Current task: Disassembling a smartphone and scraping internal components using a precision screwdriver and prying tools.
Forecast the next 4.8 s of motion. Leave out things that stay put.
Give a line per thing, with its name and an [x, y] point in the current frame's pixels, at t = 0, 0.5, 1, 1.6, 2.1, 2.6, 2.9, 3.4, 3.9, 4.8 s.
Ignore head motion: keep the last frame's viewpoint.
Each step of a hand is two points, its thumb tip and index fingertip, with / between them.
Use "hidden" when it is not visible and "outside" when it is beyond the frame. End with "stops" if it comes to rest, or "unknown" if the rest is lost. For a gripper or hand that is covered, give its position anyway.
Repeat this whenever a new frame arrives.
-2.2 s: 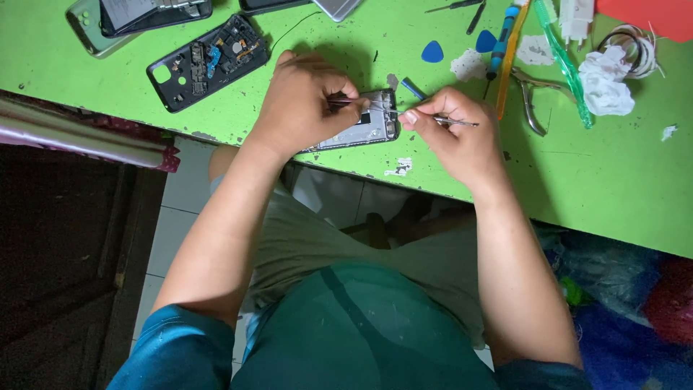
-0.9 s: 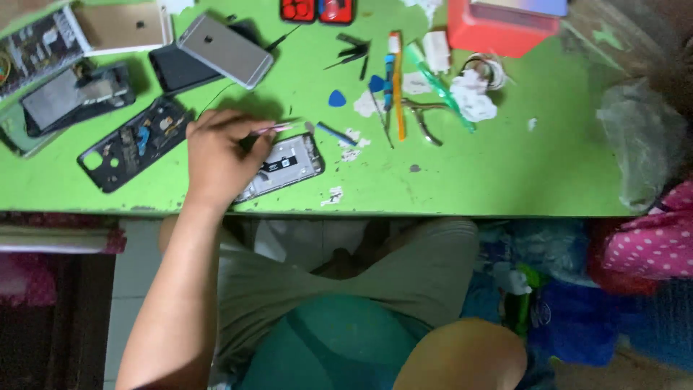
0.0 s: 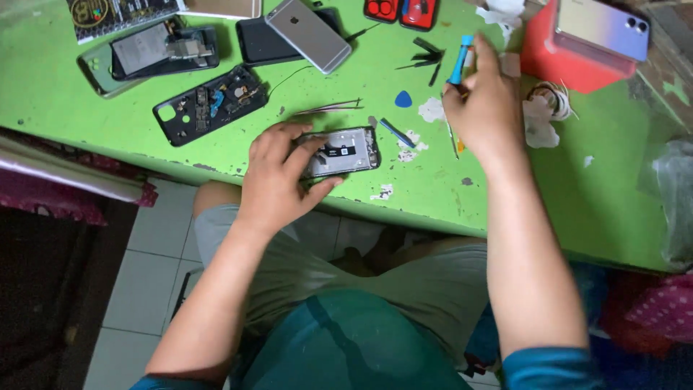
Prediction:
blue precision screwdriver: [459, 67] [408, 118] [403, 119] [381, 111] [382, 113] [378, 116] [382, 112] [435, 90] [440, 113] [440, 113]
right hand: [448, 89]/[484, 32] [397, 131]/[441, 101] [397, 131]/[432, 104] [392, 105]/[395, 91] [400, 112]/[395, 91] [379, 115]/[394, 97] [403, 108]/[393, 92] [427, 96]/[459, 73] [467, 111]/[465, 100] [478, 147]/[498, 117]

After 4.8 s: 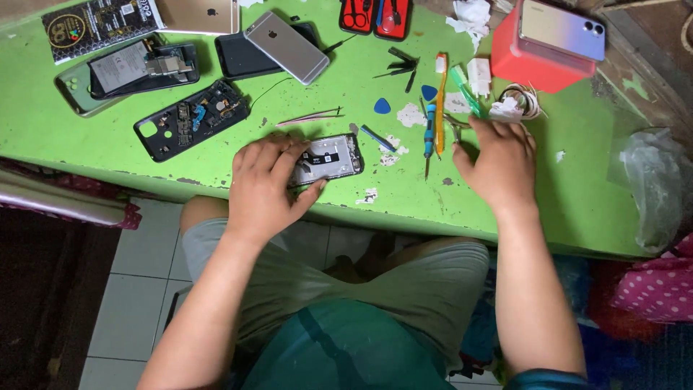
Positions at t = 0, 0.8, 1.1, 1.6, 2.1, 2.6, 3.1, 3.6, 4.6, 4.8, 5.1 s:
metal cutting nippers: [459, 132] [376, 166] [377, 157] [372, 153] stops
left hand: [321, 182]/[305, 146] [350, 197]/[332, 158] [356, 202]/[336, 166] stops
right hand: [456, 149]/[473, 120] [367, 163]/[367, 150] [361, 155]/[364, 144] [358, 151]/[361, 141] stops

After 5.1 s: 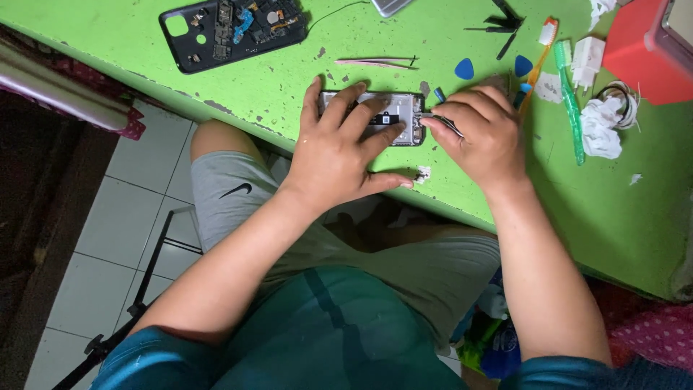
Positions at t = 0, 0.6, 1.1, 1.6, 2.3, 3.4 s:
metal cutting nippers: [447, 125] [448, 124] [450, 124] [449, 126] [438, 109] [440, 149]
left hand: [416, 180]/[399, 129] [413, 178]/[399, 128] [416, 181]/[395, 126] [416, 188]/[397, 127] [414, 192]/[396, 134] [414, 197]/[399, 131]
right hand: [425, 118]/[434, 109] [427, 117]/[436, 110] [419, 116]/[439, 109] [419, 120]/[440, 111] [427, 115]/[441, 92] [433, 131]/[440, 129]

